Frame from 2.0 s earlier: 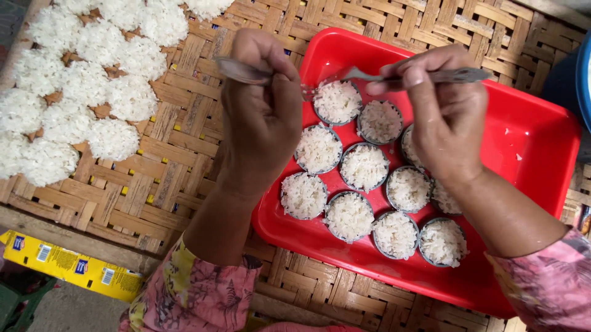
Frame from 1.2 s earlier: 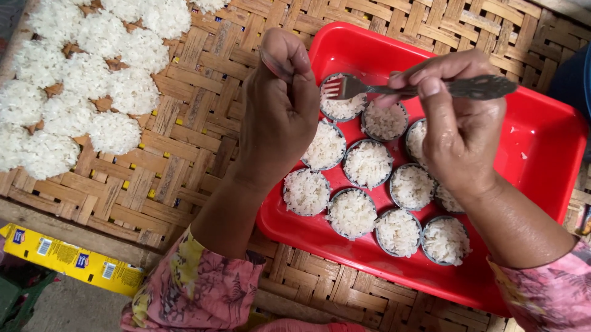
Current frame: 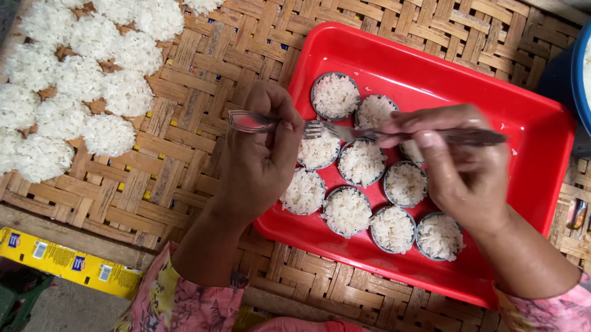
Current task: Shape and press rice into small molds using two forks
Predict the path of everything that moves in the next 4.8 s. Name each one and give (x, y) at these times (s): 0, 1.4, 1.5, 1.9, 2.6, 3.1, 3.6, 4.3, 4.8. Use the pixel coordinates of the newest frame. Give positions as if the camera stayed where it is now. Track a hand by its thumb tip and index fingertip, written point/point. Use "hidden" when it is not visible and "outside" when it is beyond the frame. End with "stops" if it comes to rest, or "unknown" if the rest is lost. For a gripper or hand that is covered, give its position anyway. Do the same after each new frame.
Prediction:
metal fork with plain handle: (270, 124) (225, 114) (230, 115) (247, 119) (251, 122) (246, 125) (270, 136) (248, 149) (262, 149)
metal fork with ornate handle: (403, 135) (381, 153) (383, 149) (397, 140) (393, 166) (396, 152) (412, 145) (384, 160) (403, 153)
left hand: (288, 127)/(294, 124) (248, 121)/(246, 103) (253, 125)/(255, 110) (267, 125)/(266, 115) (274, 127)/(274, 123) (270, 131)/(269, 122) (287, 138)/(288, 137) (270, 159)/(269, 160) (281, 160)/(284, 159)
right hand: (419, 132)/(418, 126) (390, 151)/(387, 140) (389, 149)/(388, 137) (408, 134)/(407, 125) (400, 171)/(401, 165) (398, 150)/(398, 143) (420, 134)/(415, 127) (392, 155)/(391, 149) (407, 146)/(405, 139)

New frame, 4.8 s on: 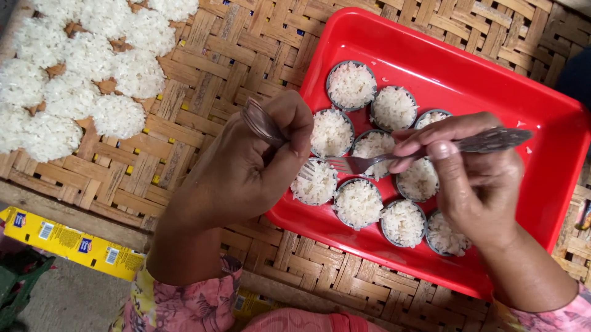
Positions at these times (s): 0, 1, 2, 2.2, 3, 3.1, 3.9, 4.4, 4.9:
metal fork with plain handle: (279, 141) (301, 155) (277, 168) (270, 167) (257, 165) (254, 167) (245, 162) (236, 159) (240, 157)
metal fork with ornate handle: (425, 151) (404, 204) (415, 179) (412, 177) (406, 171) (408, 172) (403, 176) (399, 177) (389, 179)
left hand: (298, 153)/(303, 153) (316, 166)/(313, 164) (289, 180)/(292, 179) (285, 176)/(286, 176) (274, 174)/(274, 174) (271, 175)/(271, 175) (264, 178)/(265, 171) (251, 172)/(252, 165) (255, 170)/(259, 163)
right hand: (430, 144)/(428, 136) (394, 216)/(401, 207) (430, 174)/(425, 166) (424, 172)/(420, 165) (423, 164)/(415, 160) (426, 165)/(418, 160) (421, 170)/(416, 165) (417, 170)/(411, 166) (406, 172)/(398, 165)

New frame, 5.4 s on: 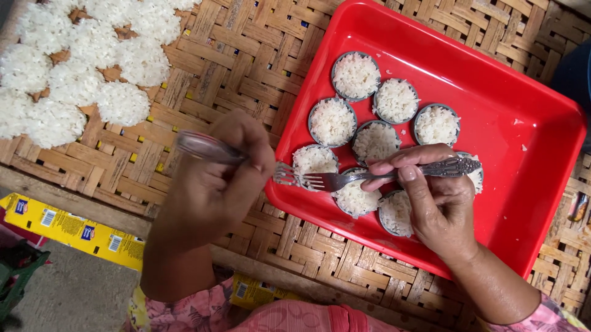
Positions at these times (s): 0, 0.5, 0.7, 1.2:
metal fork with ornate handle: (392, 174) (384, 173) (380, 178) (378, 173)
left hand: (258, 170)/(258, 164) (266, 171)/(265, 172) (264, 169)/(259, 176) (269, 168)/(267, 167)
right hand: (406, 169)/(402, 161) (392, 178)/(390, 173) (385, 189)/(384, 185) (385, 182)/(382, 177)

